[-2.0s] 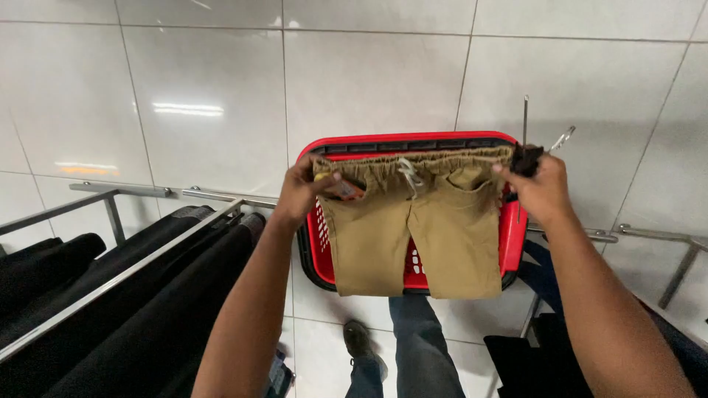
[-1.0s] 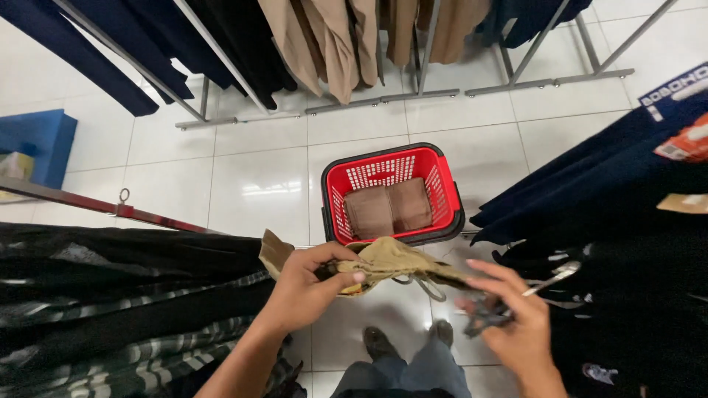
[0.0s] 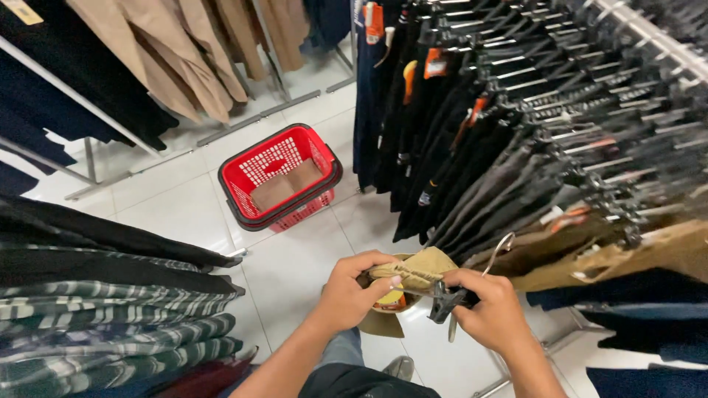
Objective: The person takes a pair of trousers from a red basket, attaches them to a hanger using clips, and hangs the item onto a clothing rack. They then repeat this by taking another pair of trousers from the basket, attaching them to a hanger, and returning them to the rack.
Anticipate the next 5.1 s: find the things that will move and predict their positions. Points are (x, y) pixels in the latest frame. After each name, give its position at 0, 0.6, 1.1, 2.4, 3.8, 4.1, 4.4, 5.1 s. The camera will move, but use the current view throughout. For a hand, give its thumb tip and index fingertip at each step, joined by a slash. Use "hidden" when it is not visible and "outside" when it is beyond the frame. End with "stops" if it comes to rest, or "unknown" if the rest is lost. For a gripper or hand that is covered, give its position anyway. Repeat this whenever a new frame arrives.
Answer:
khaki drawstring trousers: (412, 274) (478, 361) (463, 340) (478, 363) (446, 329) (464, 351) (465, 348) (465, 358)
black and metal clip hanger: (458, 296) (554, 378) (534, 363) (535, 361) (438, 275) (454, 303) (468, 301) (472, 308)
left hand: (397, 277)/(401, 268) (468, 337)/(473, 331) (450, 342)/(458, 335) (476, 352)/(472, 331) (403, 293)/(403, 284) (425, 321)/(425, 313) (437, 320)/(437, 313) (436, 318)/(409, 316)
right hand: (465, 307)/(446, 284) (586, 381)/(528, 338) (522, 351)/(507, 323) (494, 352)/(507, 326) (538, 348)/(527, 338) (534, 328)/(531, 336) (519, 336)/(515, 363) (500, 345)/(501, 361)

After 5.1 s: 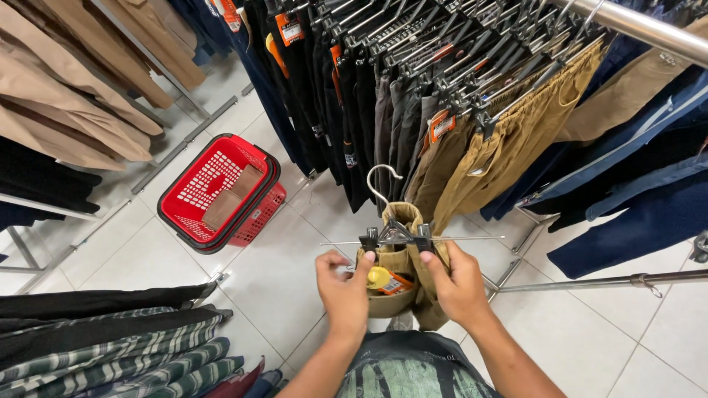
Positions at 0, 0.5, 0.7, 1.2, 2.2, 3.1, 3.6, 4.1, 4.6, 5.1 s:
khaki drawstring trousers: (403, 276) (397, 284) (399, 285) (400, 283) (402, 290) (408, 264) (416, 276) (408, 273) (388, 300) (375, 338)
black and metal clip hanger: (395, 233) (384, 257) (388, 260) (375, 259) (387, 271) (410, 266) (411, 259) (411, 262) (391, 282) (380, 309)
left hand: (368, 254)/(345, 262) (397, 266)/(400, 236) (401, 267)/(403, 250) (393, 263)/(388, 251) (410, 278)/(403, 262) (432, 281)/(425, 246) (394, 281)/(384, 257) (391, 279)/(383, 253) (370, 297)/(360, 276) (354, 326)/(344, 300)
right hand: (426, 254)/(434, 267) (406, 277)/(421, 283) (412, 278)/(413, 271) (423, 273)/(419, 275) (424, 282)/(430, 278) (421, 278)/(424, 262) (440, 268)/(441, 251) (429, 279)/(430, 244) (413, 298)/(416, 278) (423, 336)/(424, 313)

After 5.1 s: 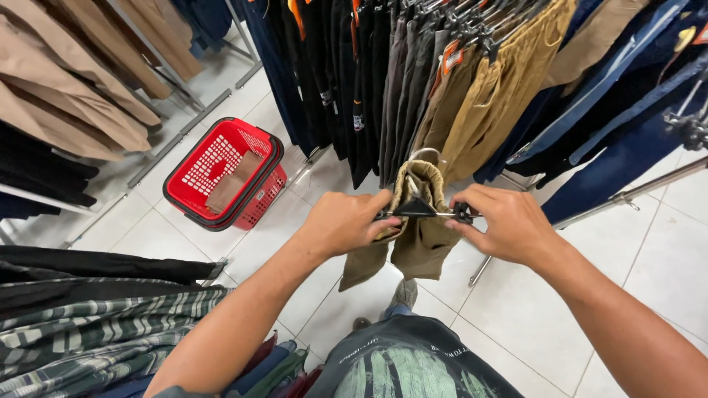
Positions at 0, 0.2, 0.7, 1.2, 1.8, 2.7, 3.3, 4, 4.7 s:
khaki drawstring trousers: (412, 232) (409, 240) (404, 250) (402, 257) (403, 249) (395, 249) (374, 274) (374, 264) (382, 241)
black and metal clip hanger: (415, 207) (401, 212) (393, 220) (411, 230) (444, 216) (457, 194) (414, 227) (443, 211) (442, 187)
left hand: (393, 222)/(381, 205) (379, 227)/(366, 210) (369, 238)/(355, 218) (390, 245)/(373, 216) (361, 233)/(358, 201) (359, 219)/(351, 206) (368, 229)/(363, 225) (372, 218)/(364, 207) (374, 185)/(367, 175)
right hand: (453, 226)/(453, 205) (468, 231)/(466, 212) (466, 243)/(469, 219) (409, 241)/(420, 233) (440, 224)/(454, 220) (457, 201)/(471, 198) (377, 227)/(378, 194) (381, 215)/(371, 186) (380, 176)/(376, 147)

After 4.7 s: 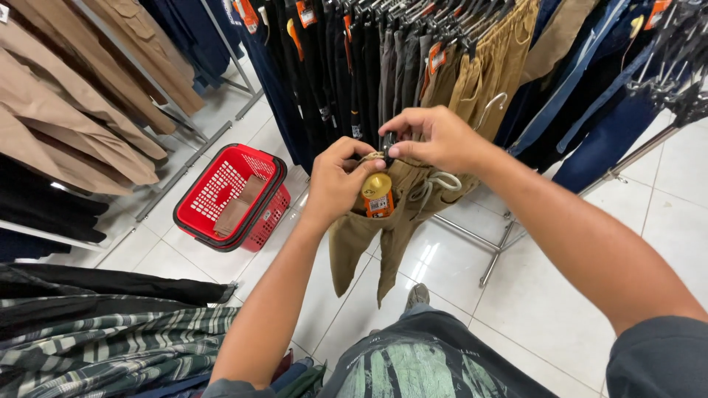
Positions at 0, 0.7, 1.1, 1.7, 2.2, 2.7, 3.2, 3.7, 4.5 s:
khaki drawstring trousers: (396, 212) (396, 214) (402, 219) (397, 202) (402, 228) (411, 252) (404, 249) (400, 249) (412, 244)
black and metal clip hanger: (445, 157) (442, 162) (443, 154) (397, 148) (355, 213) (346, 218) (335, 220) (331, 217) (370, 215)
left hand: (385, 161)/(377, 154) (379, 158)/(375, 167) (380, 171)/(376, 155) (321, 161)/(318, 150) (393, 202)/(395, 184) (406, 219)/(402, 193) (406, 215)/(402, 192) (406, 213)/(401, 196) (354, 228)/(321, 210)
right hand: (389, 153)/(383, 130) (389, 155)/(387, 140) (381, 155)/(385, 127) (479, 164)/(475, 165) (396, 215)/(402, 199) (412, 215)/(411, 204) (411, 215)/(411, 203) (415, 215)/(416, 207) (447, 203)/(447, 194)

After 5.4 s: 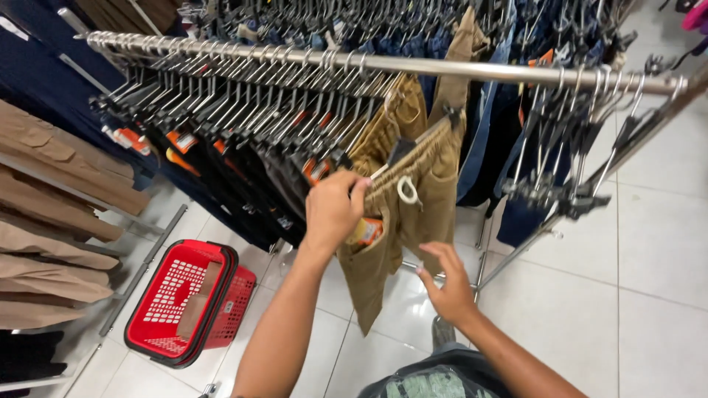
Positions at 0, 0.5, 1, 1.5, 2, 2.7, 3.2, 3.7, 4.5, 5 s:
khaki drawstring trousers: (398, 216) (409, 159) (401, 167) (392, 164) (390, 184) (395, 196) (385, 204) (392, 212) (375, 211) (378, 213)
black and metal clip hanger: (402, 148) (385, 113) stops
left hand: (365, 182)/(363, 186) (366, 145)/(360, 152) (379, 219)/(376, 228) (379, 235)/(376, 235) (382, 218)/(381, 222) (373, 245)/(371, 247) (358, 251)/(363, 259) (361, 292)/(362, 292) (338, 246)/(347, 253) (344, 267)/(356, 281)
right hand: (418, 269)/(419, 247) (436, 240)/(430, 228) (382, 253)/(379, 218) (382, 158)/(381, 149) (399, 198)/(404, 189) (414, 213)/(408, 221) (411, 230)/(406, 237) (418, 281)/(418, 283) (421, 243)/(404, 247) (431, 263)/(421, 276)

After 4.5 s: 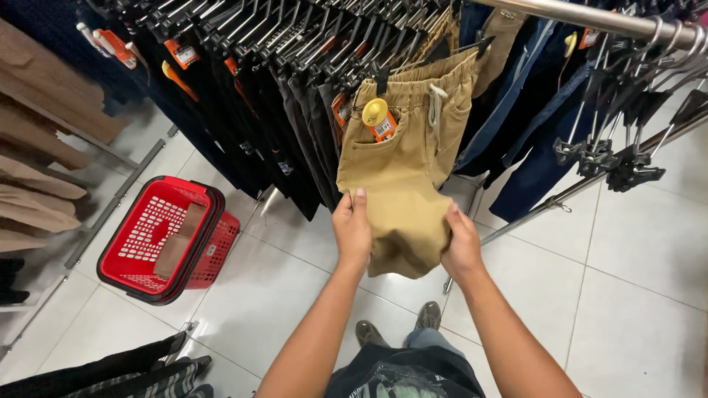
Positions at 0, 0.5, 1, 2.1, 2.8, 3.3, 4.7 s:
khaki drawstring trousers: (405, 160) (405, 164) (405, 163) (403, 168) (405, 182) (403, 178) (439, 197)
left hand: (358, 193)/(367, 202) (365, 216)/(374, 231) (361, 199)/(369, 214) (340, 201)/(356, 200) (356, 238)/(369, 251) (367, 227)/(378, 213) (431, 283)/(442, 291)
right hand: (451, 199)/(430, 202) (452, 222)/(439, 234) (456, 200)/(441, 206) (462, 238)/(434, 235) (449, 233)/(439, 256) (431, 279)/(434, 232) (511, 267)/(501, 290)

